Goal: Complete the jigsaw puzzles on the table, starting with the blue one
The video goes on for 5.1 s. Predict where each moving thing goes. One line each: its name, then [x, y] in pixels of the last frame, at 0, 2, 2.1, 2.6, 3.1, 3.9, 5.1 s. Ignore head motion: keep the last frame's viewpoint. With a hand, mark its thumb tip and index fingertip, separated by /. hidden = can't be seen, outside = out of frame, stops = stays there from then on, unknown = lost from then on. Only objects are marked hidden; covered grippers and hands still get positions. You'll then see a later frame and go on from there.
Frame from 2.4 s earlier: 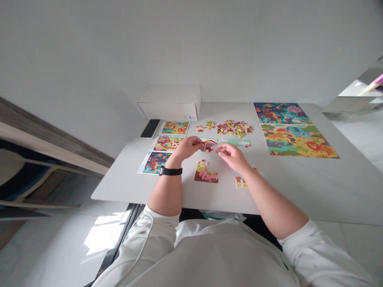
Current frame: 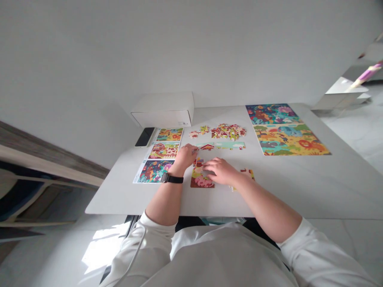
red barn puzzle piece: hidden hidden hidden hidden hidden [239, 118] [204, 150]
left hand: [195, 152]/[199, 150] [196, 149]/[200, 148] [193, 145]/[197, 145] [189, 136]/[184, 151] [185, 135]/[189, 150] [191, 137]/[194, 150] [203, 150]/[200, 151]
right hand: [208, 175]/[201, 172] [202, 178]/[197, 169] [210, 162]/[207, 157] [247, 129]/[245, 127] [235, 128]/[235, 123] [240, 121]/[244, 122] [215, 151]/[212, 149]

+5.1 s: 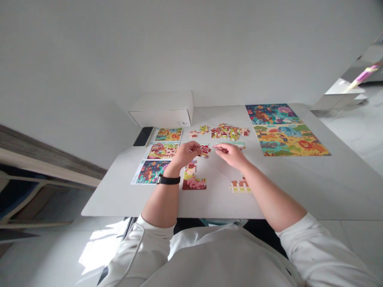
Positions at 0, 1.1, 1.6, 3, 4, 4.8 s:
red barn puzzle piece: [204, 150] [191, 155] [191, 154] [194, 156] stops
left hand: [203, 150]/[200, 151] [187, 154]/[186, 157] [188, 153]/[185, 156] [191, 154]/[188, 154] [196, 155]/[197, 149] [195, 155]/[196, 152]
right hand: [216, 151]/[212, 149] [213, 162]/[209, 161] [208, 179]/[201, 175] [208, 185]/[205, 177] stops

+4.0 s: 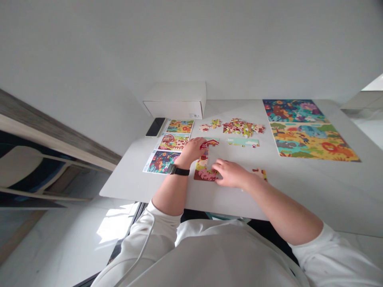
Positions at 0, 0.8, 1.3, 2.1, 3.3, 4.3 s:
left hand: [206, 149]/[207, 143] [205, 149]/[205, 146] [204, 148]/[204, 143] [198, 149]/[204, 144] [202, 133]/[197, 145] [203, 134]/[197, 144]
right hand: [217, 180]/[213, 173] [216, 180]/[213, 172] [217, 180]/[213, 173] [216, 181]/[211, 173] [243, 147]/[237, 144] [246, 136]/[248, 129]

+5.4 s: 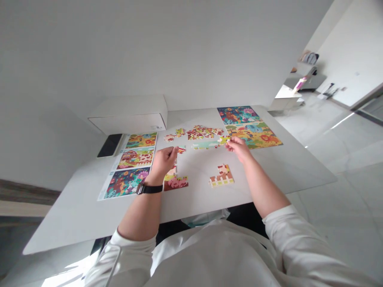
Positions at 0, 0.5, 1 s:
yellow-green puzzle piece: [224, 140] [219, 145] [217, 146]
left hand: [177, 148]/[172, 158] [206, 150]/[207, 143] [214, 152]/[213, 147]
right hand: [225, 141]/[229, 142] [220, 144]/[224, 145] [219, 148]/[219, 144]

